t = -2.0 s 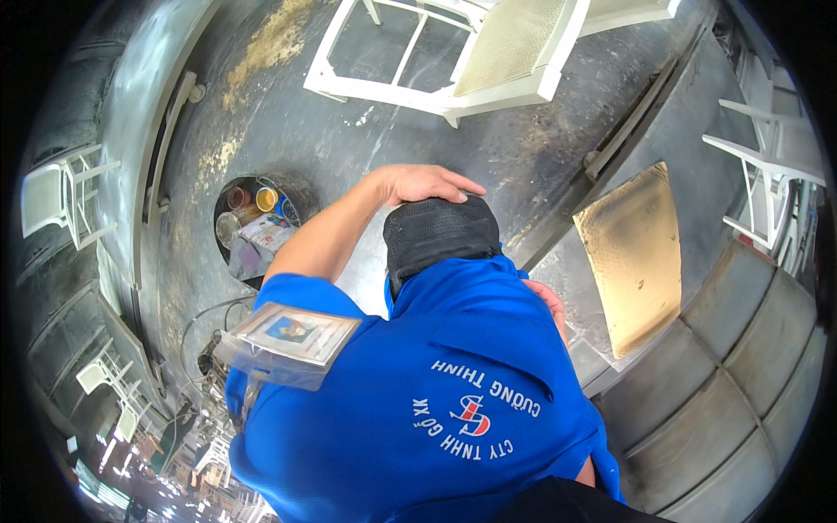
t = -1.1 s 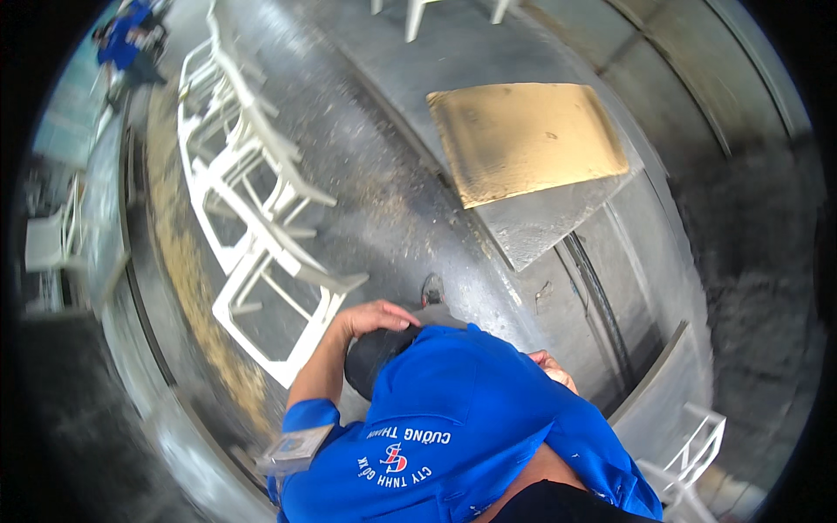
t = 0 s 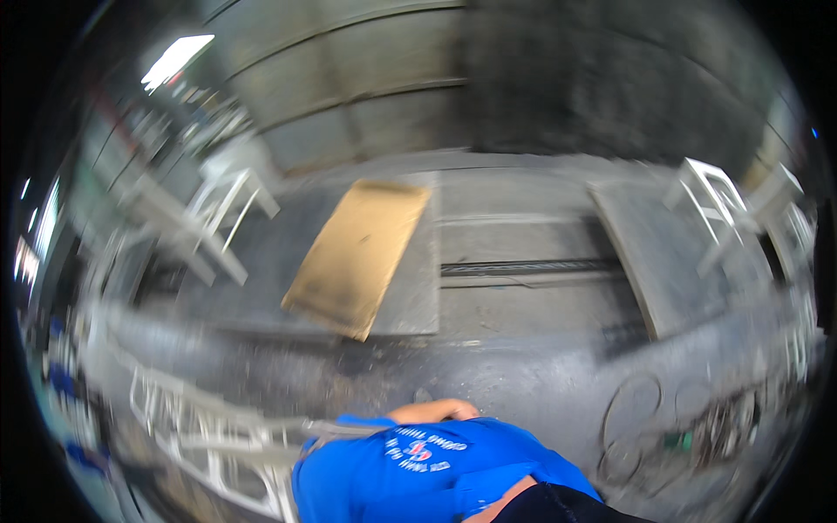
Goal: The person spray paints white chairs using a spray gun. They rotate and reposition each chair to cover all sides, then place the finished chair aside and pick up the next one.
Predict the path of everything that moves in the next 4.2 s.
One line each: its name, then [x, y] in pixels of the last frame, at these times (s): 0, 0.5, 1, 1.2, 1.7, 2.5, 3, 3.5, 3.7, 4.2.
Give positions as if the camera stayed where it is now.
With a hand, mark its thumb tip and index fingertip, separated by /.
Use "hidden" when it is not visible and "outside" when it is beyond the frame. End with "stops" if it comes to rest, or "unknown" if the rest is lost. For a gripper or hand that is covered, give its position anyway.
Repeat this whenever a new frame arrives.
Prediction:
left hand: [478, 426]/[478, 423] [429, 395]/[429, 393] [447, 419]/[447, 417] [454, 421]/[456, 413] [459, 413]/[455, 405] [470, 369]/[466, 365] [533, 390]/[526, 385] [568, 413]/[565, 411] [590, 402]/[584, 400] [642, 415]/[641, 411]
right hand: [526, 449]/[524, 452] [524, 435]/[523, 435] [525, 446]/[523, 447] [536, 443]/[535, 444] [540, 436]/[539, 437] [509, 439]/[510, 440] [549, 465]/[548, 466] [511, 482]/[505, 485] [546, 470]/[541, 471] [584, 474]/[580, 475]

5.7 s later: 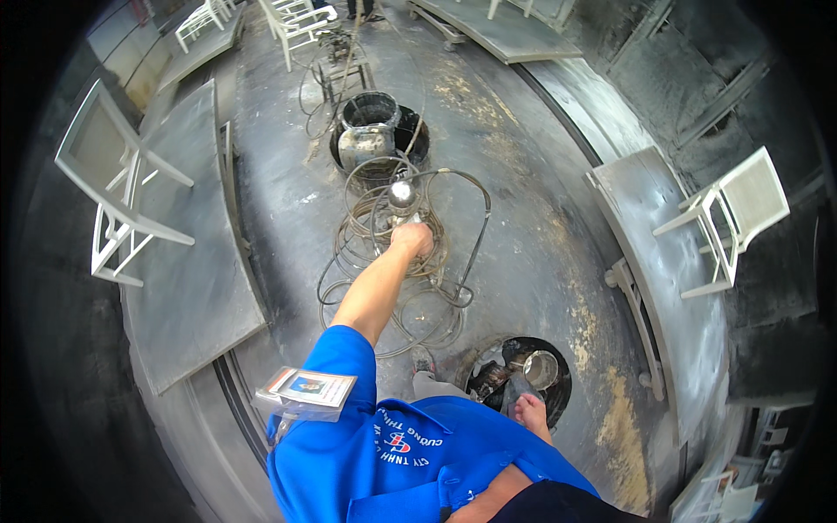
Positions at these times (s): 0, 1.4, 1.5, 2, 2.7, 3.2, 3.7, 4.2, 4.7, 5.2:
spray gun with hose: [412, 235] outside outside outside outside outside outside outside outside hidden
left hand: [419, 247]/[417, 243] outside outside outside outside outside outside outside outside outside
right hand: [519, 399]/[517, 398] [357, 448]/[384, 443] [316, 487]/[352, 500] outside outside outside outside outside outside unknown

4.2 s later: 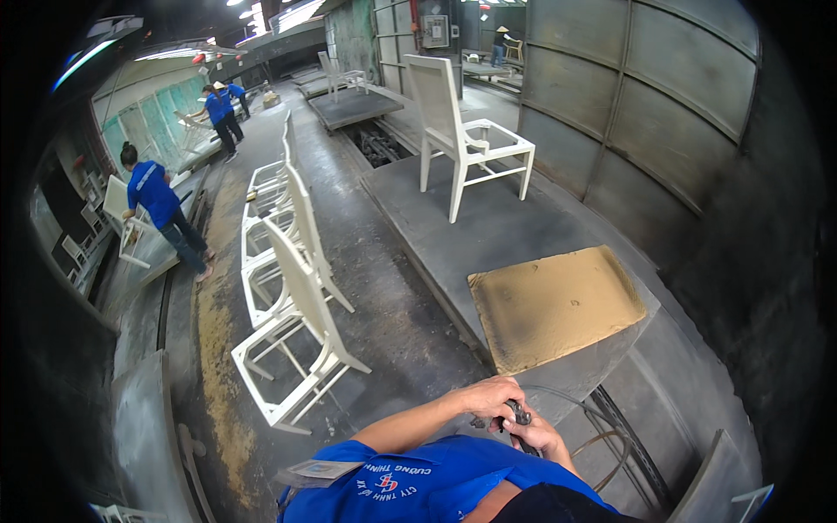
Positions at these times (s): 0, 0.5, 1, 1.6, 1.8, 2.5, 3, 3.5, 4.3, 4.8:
white cane-back chair: [467, 137] [467, 137] [467, 137] [463, 140] [464, 138] [464, 122] stops
spray gun with hose: [515, 417] [587, 361] [745, 299] [710, 96] [706, 86] [656, 85] [626, 91] [593, 58] [535, 29] [541, 24]
left hand: [509, 419]/[523, 405] [523, 349]/[524, 337] [472, 178]/[478, 167] [454, 81]/[450, 70] [451, 79]/[448, 71] [439, 70]/[438, 66] [456, 62]/[450, 65] [474, 20]/[479, 14] [519, 10]/[519, 8] [515, 1]/outside
right hand: [502, 424]/[499, 408] [595, 351]/[595, 346] [749, 288]/[755, 287] [696, 70]/[722, 98] [692, 62]/[717, 90] [650, 70]/[665, 86] [620, 78]/[636, 93] [586, 48]/[604, 58] [547, 18]/[557, 34] [533, 4]/[552, 15]

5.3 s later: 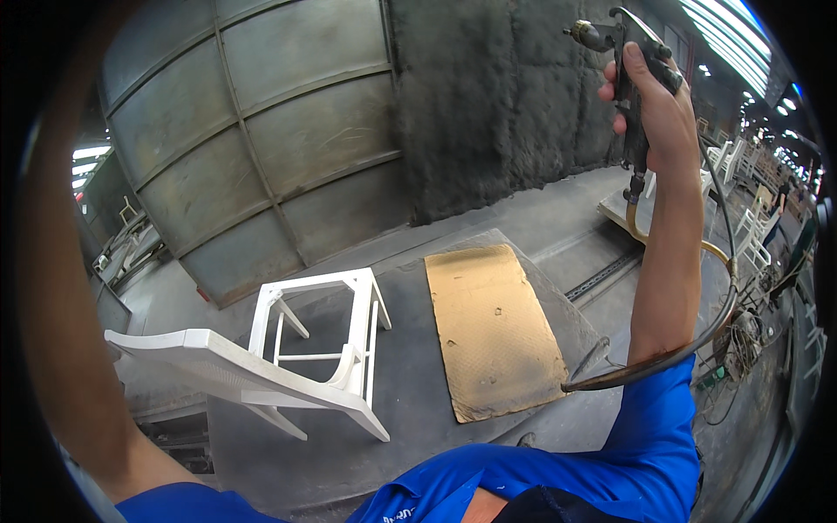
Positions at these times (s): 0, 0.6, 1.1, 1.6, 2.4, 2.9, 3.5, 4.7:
white cane-back chair: [288, 366] [289, 371] [295, 369] [289, 373] [288, 393] [286, 404] [280, 401] [324, 317]
spray gun with hose: [632, 65] [613, 102] [495, 266] [364, 333] [376, 330] [333, 337] [328, 302] [585, 326]
left hand: outside [190, 331]/[179, 326] [159, 324]/[167, 340] [159, 335]/[170, 348] [162, 405]/[175, 400] [156, 466]/[169, 450] [165, 485]/[175, 475] [271, 234]/[227, 230]
right hand: [625, 42]/[617, 62] [614, 81]/[604, 89] [496, 266]/[492, 236] [362, 349]/[352, 322] [370, 342]/[364, 312] [331, 350]/[315, 329] [324, 313]/[313, 290] [589, 322]/[586, 305]

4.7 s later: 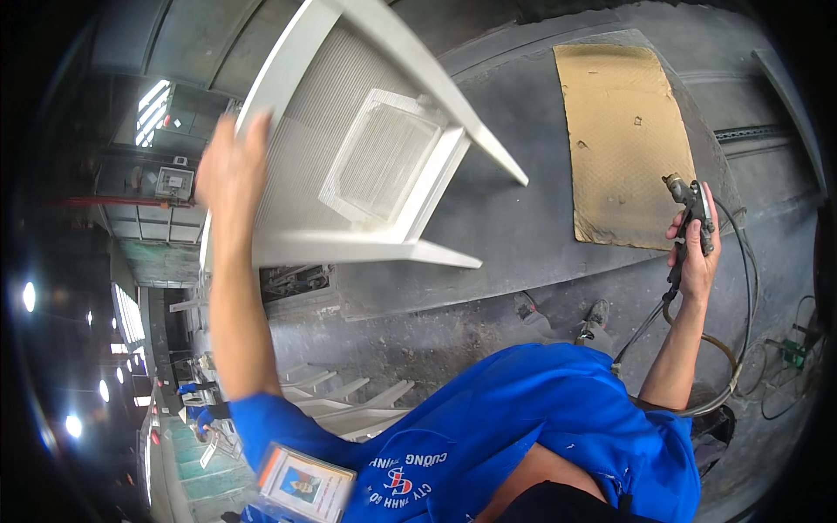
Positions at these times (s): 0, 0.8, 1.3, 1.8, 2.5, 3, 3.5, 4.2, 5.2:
white cane-back chair: [366, 157] [444, 125] hidden hidden [459, 125] [391, 153] [371, 151] [407, 136] [640, 126]
spray gun with hose: [691, 216] [422, 186] [429, 161] [402, 171] [622, 348] [668, 350] [668, 213] [651, 222] hidden
left hand: [263, 116]/[232, 129] outside unknown
right hand: [695, 215]/[702, 186] [413, 201]/[413, 169] [416, 172]/[423, 144] [392, 184]/[394, 156] [614, 361]/[616, 316] [661, 361]/[675, 316] [585, 213]/[593, 169] [576, 229]/[574, 208] [804, 322]/[799, 303]

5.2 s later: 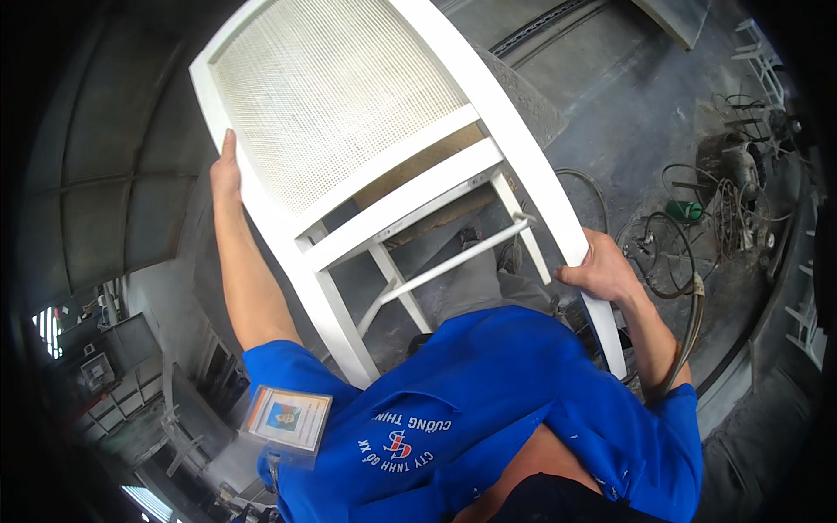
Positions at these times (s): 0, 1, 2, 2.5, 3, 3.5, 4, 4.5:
white cane-back chair: [386, 190] [422, 129] stops
spray gun with hose: [641, 248] [571, 236] [647, 306] [715, 262] hidden hidden hidden [314, 5]
left hand: [230, 130]/[241, 140] [318, 157]/[324, 154] [670, 449]/[690, 424] [648, 471]/[665, 462] [611, 487]/[631, 481] [599, 390]/[610, 382] [559, 318]/[569, 306] [502, 351]/[507, 338]
right hand: [561, 274]/[566, 250] [598, 99]/[587, 114] [659, 200]/[671, 175] [609, 315]/[614, 313] [669, 278]/[671, 283] unknown

